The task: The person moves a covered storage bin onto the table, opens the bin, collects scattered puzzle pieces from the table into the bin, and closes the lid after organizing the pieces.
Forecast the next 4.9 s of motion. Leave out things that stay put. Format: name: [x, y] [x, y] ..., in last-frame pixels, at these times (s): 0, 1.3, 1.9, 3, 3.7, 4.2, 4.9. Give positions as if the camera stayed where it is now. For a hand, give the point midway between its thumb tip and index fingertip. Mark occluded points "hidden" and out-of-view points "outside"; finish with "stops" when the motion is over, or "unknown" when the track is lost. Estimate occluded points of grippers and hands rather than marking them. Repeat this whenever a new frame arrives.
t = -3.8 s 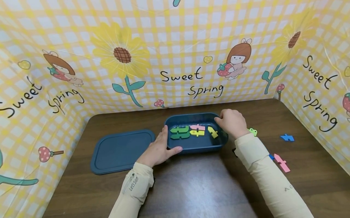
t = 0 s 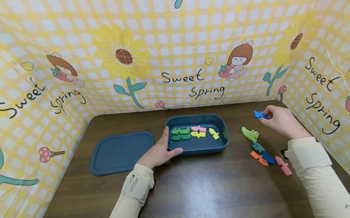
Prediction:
small blue puzzle piece: [260, 114] [224, 111] [209, 112] [183, 119] [178, 127] [178, 132] [177, 135]
right hand: [254, 117] [220, 115] [205, 115] [180, 123] [174, 131] [174, 135] [174, 138]

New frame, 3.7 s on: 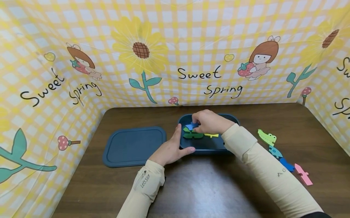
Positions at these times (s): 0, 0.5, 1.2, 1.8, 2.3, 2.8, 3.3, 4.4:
small blue puzzle piece: [192, 126] [192, 130] [191, 134] [189, 137] [193, 144] stops
right hand: [187, 129] [187, 133] [187, 136] [186, 138] [185, 137] [189, 131] [201, 125] [235, 124]

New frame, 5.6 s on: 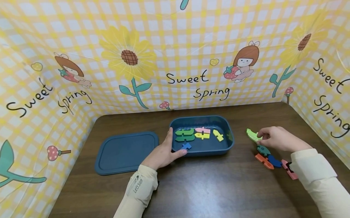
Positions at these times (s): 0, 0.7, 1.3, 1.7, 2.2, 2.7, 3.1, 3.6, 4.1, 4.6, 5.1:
teal puzzle piece: [263, 150] [262, 148] [262, 147] [262, 144] [257, 137] [252, 132] [246, 130] [237, 126] [227, 124] [216, 124] [205, 125]
right hand: [249, 141] [255, 151] [255, 151] [254, 146] [247, 138] [242, 132] [238, 130] [229, 128] [219, 126] [209, 125] [198, 127]

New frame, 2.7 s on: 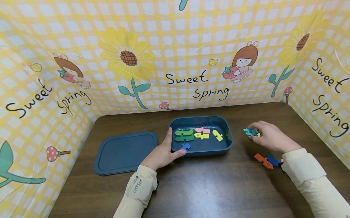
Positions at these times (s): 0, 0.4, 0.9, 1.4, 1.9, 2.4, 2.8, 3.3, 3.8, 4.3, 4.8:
teal puzzle piece: [251, 132] [245, 129] [236, 126] [227, 124] [215, 124] [204, 125] [199, 127] [197, 128] [198, 132] [200, 136] [202, 144]
right hand: [242, 132] [237, 130] [228, 127] [219, 126] [209, 125] [197, 127] [192, 129] [189, 130] [191, 134] [195, 138] [193, 139]

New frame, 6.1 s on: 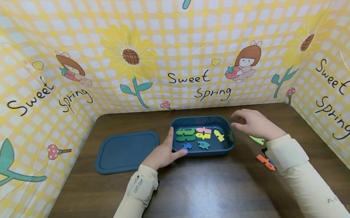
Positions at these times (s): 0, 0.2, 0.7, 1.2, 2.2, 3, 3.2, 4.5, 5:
pink puzzle piece: [291, 170] [291, 170] [291, 170] [291, 170] hidden [288, 156] [288, 154] [273, 138] [260, 133]
right hand: [225, 122] [238, 123] [261, 131] [286, 145] unknown

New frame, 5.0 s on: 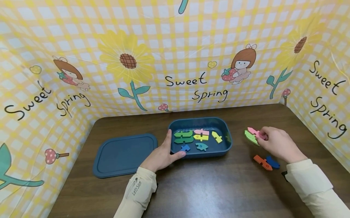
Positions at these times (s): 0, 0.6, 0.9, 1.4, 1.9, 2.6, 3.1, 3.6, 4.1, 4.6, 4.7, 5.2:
pink puzzle piece: [256, 133] [238, 125] [231, 123] [222, 121] [211, 118] [196, 120] [189, 122] [185, 127] [184, 130] [184, 133] stops
right hand: [251, 138] [234, 130] [226, 128] [218, 126] [207, 123] [193, 124] [186, 126] [182, 129] [180, 131] [180, 126] [181, 124] [187, 116]

